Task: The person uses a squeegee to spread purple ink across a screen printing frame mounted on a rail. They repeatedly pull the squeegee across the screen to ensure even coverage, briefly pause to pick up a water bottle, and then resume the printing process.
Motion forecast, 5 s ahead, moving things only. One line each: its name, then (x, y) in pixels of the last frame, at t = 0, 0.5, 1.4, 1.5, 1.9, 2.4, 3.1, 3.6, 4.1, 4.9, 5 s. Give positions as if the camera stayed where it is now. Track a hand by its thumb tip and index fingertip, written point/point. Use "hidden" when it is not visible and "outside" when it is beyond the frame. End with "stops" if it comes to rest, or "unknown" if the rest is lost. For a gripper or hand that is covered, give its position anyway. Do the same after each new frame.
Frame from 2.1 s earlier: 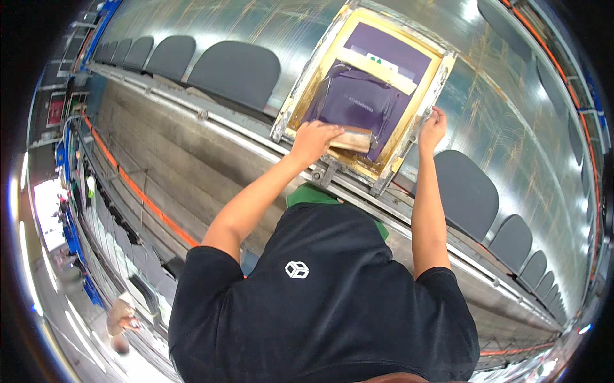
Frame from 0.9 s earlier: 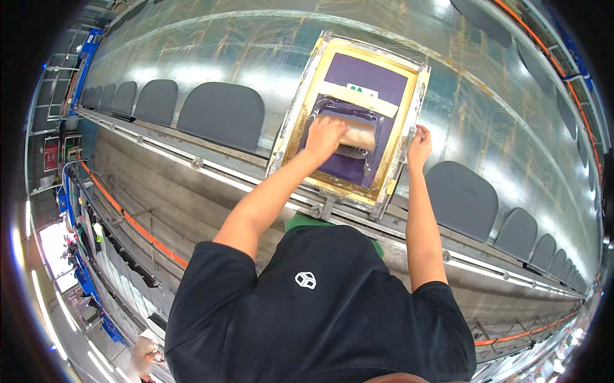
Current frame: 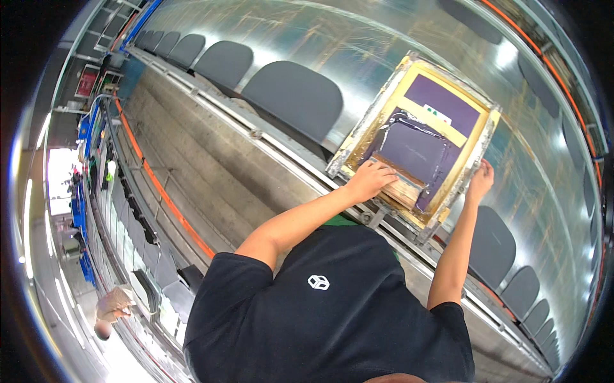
yellow-edged screen printing frame with purple mesh: (416, 144) (335, 82) (331, 86) (331, 86) (331, 86) (331, 86) (274, 58) (255, 55) stops
wooden squeegee: (396, 183) (316, 123) (313, 116) (310, 118) (317, 109) (327, 92) (249, 88) (223, 92) (236, 70) (247, 52) (248, 49)
left hand: (380, 184)/(394, 177) (301, 129)/(315, 118) (300, 113)/(312, 108) (299, 113)/(311, 108) (304, 106)/(315, 102) (315, 89)/(325, 88) (239, 95)/(248, 83) (217, 93)/(226, 86) (229, 70)/(238, 66) (239, 53)/(247, 49) (240, 52)/(247, 49)
right hand: (478, 164)/(477, 161) (402, 105)/(402, 104) (390, 108)/(391, 107) (390, 108)/(391, 107) (391, 106)/(392, 105) (394, 107)/(394, 107) (320, 59)/(322, 59) (293, 54)/(297, 54) (291, 57)/(294, 58) (296, 58)/(299, 58) (296, 58)/(300, 59)

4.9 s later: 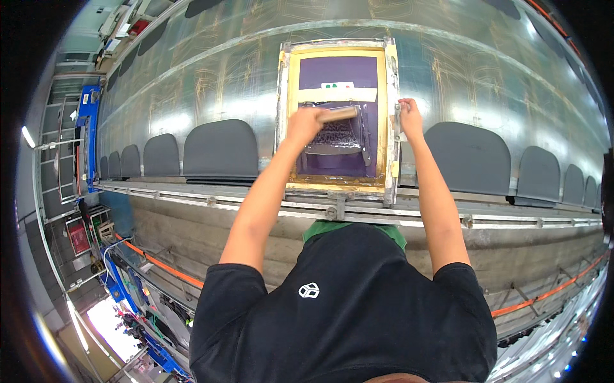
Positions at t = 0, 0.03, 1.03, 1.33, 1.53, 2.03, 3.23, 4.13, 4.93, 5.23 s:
yellow-edged screen printing frame with purple mesh: (338, 115) (338, 115) (233, 116) (231, 119) (226, 121) (229, 119) (235, 120) (183, 129) (188, 128) (188, 128)
wooden squeegee: (331, 116) (331, 111) (232, 164) (225, 174) (220, 176) (225, 149) (228, 162) (173, 174) (175, 158) (175, 135)
left hand: (320, 121)/(328, 112) (320, 120)/(328, 112) (226, 176)/(230, 160) (217, 185)/(222, 173) (214, 179)/(218, 168) (218, 155)/(223, 146) (223, 167)/(227, 156) (168, 184)/(170, 173) (168, 161)/(172, 152) (169, 141)/(172, 134)
right hand: (402, 102)/(401, 100) (402, 103)/(401, 101) (283, 100)/(284, 95) (273, 103)/(275, 101) (271, 102)/(273, 99) (274, 104)/(277, 103) (280, 100)/(282, 99) (196, 116)/(198, 115) (199, 116)/(201, 116) (201, 116)/(203, 115)

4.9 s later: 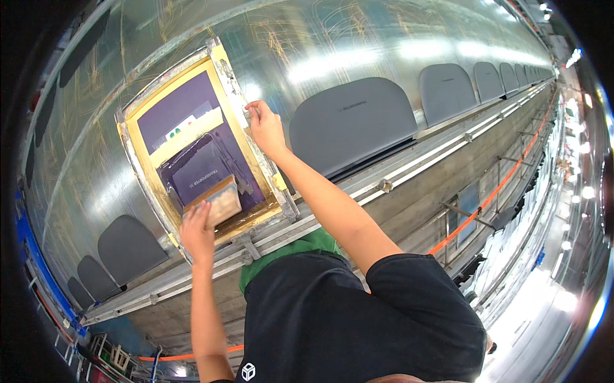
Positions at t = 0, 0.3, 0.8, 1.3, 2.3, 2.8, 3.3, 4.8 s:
yellow-edged screen printing frame with purple mesh: (201, 151) (201, 151) (201, 151) (190, 155) (118, 218) (118, 218) (118, 218) (89, 248)
wooden squeegee: (214, 204) (196, 168) (192, 159) (223, 214) (123, 234) (137, 241) (141, 247) (113, 282)
left hand: (203, 217)/(205, 198) (187, 184)/(190, 167) (184, 174)/(188, 158) (221, 232)/(216, 212) (123, 244)/(121, 232) (134, 247)/(133, 236) (137, 252)/(136, 240) (117, 289)/(110, 281)
right hand: (252, 109)/(250, 109) (252, 109)/(252, 107) (255, 105)/(254, 103) (241, 93)/(241, 90) (143, 175)/(145, 171) (146, 171)/(149, 165) (148, 171)/(150, 166) (96, 218)/(97, 213)

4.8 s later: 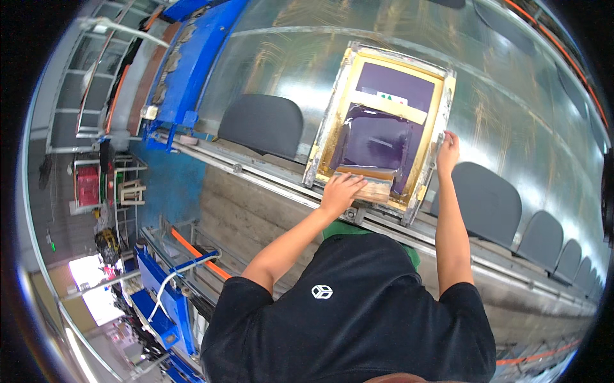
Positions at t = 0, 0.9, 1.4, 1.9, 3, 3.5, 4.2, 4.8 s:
yellow-edged screen printing frame with purple mesh: (383, 127) (388, 133) (388, 133) (386, 135) (283, 108) stops
wooden squeegee: (364, 186) (383, 139) (380, 144) (370, 185) (255, 156) (264, 138) (265, 130) (271, 113)
left hand: (352, 194)/(365, 181) (371, 140)/(381, 136) (369, 147)/(380, 142) (357, 193)/(373, 179) (242, 158)/(253, 149) (251, 140)/(261, 133) (253, 134)/(263, 125) (261, 116)/(270, 110)
right hand: (448, 135)/(446, 133) (451, 142)/(448, 139) (450, 144)/(447, 143) (454, 141)/(453, 139) (325, 106)/(326, 105) (325, 106)/(327, 106) (328, 107)/(330, 106) (332, 105)/(335, 105)

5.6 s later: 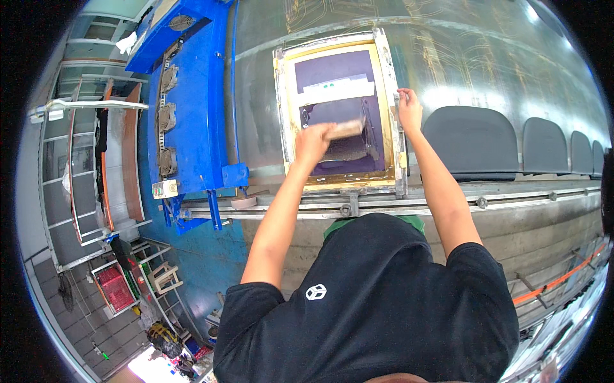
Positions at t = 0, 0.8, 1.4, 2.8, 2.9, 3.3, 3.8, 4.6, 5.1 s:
yellow-edged screen printing frame with purple mesh: (339, 113) (341, 106) (214, 138) (157, 274) (159, 275) (158, 282) (179, 321) (203, 357) (213, 358)
wooden squeegee: (337, 131) (294, 160) (192, 209) (178, 304) (178, 303) (171, 304) (198, 335) (217, 361) (208, 349)
left hand: (326, 140)/(335, 127) (292, 164)/(287, 162) (178, 221)/(197, 206) (176, 311)/(181, 305) (175, 309)/(181, 303) (170, 311)/(176, 306) (197, 340)/(202, 336) (213, 366)/(221, 361) (204, 355)/(213, 352)
right hand: (401, 93)/(401, 91) (409, 89)/(406, 86) (292, 85)/(295, 62) (135, 251)/(139, 251) (137, 252)/(141, 251) (141, 258)/(144, 257) (156, 308)/(158, 306) (186, 351)/(187, 350) (189, 353)/(190, 353)

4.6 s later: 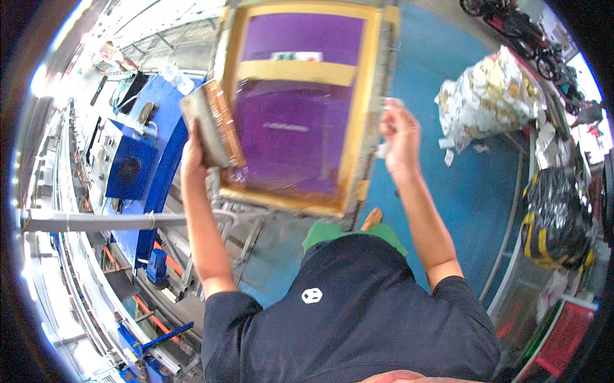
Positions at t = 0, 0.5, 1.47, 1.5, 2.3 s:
yellow-edged screen printing frame with purple mesh: (297, 103) (247, 110) (307, 192) (309, 196) (338, 170)
wooden squeegee: (213, 125) (177, 199) (360, 275) (365, 277) (342, 254)
clear plastic water bottle: (178, 79) (182, 84) (188, 91) (189, 89) (407, 91)
left hand: (194, 121)/(211, 126) (154, 197)/(170, 191) (352, 297)/(337, 294) (360, 300)/(345, 297) (344, 278)/(339, 267)
right hand: (394, 105)/(388, 114) (335, 113)/(331, 113) (188, 102)/(184, 86) (188, 99)/(184, 86) (399, 112)/(384, 120)

